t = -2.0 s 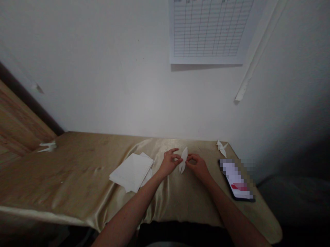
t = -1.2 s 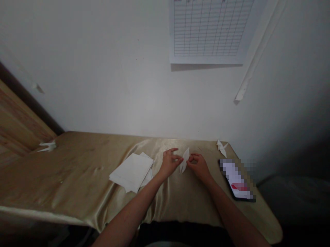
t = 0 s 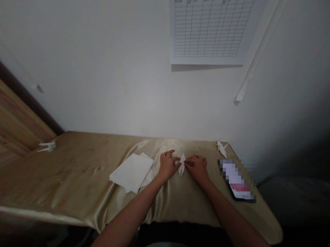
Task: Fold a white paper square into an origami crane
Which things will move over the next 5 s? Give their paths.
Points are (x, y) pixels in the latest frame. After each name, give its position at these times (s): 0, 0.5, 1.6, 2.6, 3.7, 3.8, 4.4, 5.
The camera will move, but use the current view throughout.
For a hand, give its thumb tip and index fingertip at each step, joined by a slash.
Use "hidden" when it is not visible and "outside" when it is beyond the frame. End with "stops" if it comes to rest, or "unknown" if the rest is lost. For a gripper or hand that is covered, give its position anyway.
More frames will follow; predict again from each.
left hand: (180, 164)/(180, 160) (181, 165)/(183, 162) (181, 165)/(184, 155) (183, 167)/(185, 154) (178, 161)/(179, 158) (178, 160)/(179, 158) (182, 162)/(184, 158) (184, 164)/(186, 159)

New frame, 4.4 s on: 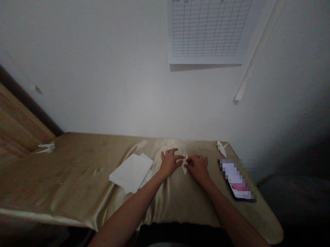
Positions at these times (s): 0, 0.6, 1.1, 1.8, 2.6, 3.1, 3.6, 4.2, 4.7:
left hand: (182, 162)/(184, 157) (183, 164)/(186, 159) (185, 164)/(185, 155) (184, 164)/(185, 152) (184, 163)/(187, 156) (185, 157)/(187, 151) (185, 162)/(186, 154) (185, 158)/(186, 155) (187, 157)/(186, 152)

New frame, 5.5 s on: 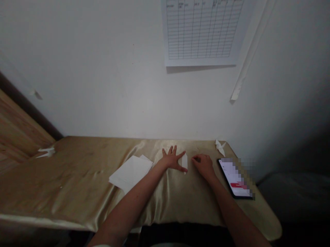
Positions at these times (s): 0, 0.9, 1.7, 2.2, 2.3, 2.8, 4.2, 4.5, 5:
left hand: (187, 174)/(185, 152) (186, 176)/(185, 161) (186, 176)/(182, 157) unknown
right hand: (194, 159)/(193, 159) (194, 159)/(193, 160) (185, 164)/(185, 163) (187, 161)/(185, 159) (187, 160)/(185, 158) (186, 157)/(184, 152) (189, 164)/(185, 164) stops

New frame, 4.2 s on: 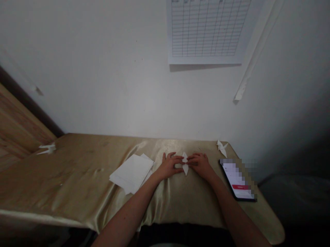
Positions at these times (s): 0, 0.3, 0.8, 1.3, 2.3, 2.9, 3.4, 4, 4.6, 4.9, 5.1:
left hand: (183, 172)/(186, 164) (184, 170)/(184, 165) (184, 164)/(184, 160) (183, 164)/(184, 163) (183, 161)/(182, 162) (183, 161)/(182, 160) (183, 161)/(183, 154) (184, 160)/(183, 159) (184, 161)/(183, 153) stops
right hand: (190, 164)/(186, 164) (190, 163)/(186, 164) (190, 163)/(186, 163) (189, 161)/(186, 161) (188, 159)/(188, 160) (187, 160)/(188, 161) (188, 159)/(188, 161) (188, 159)/(187, 158) (187, 160)/(185, 154) stops

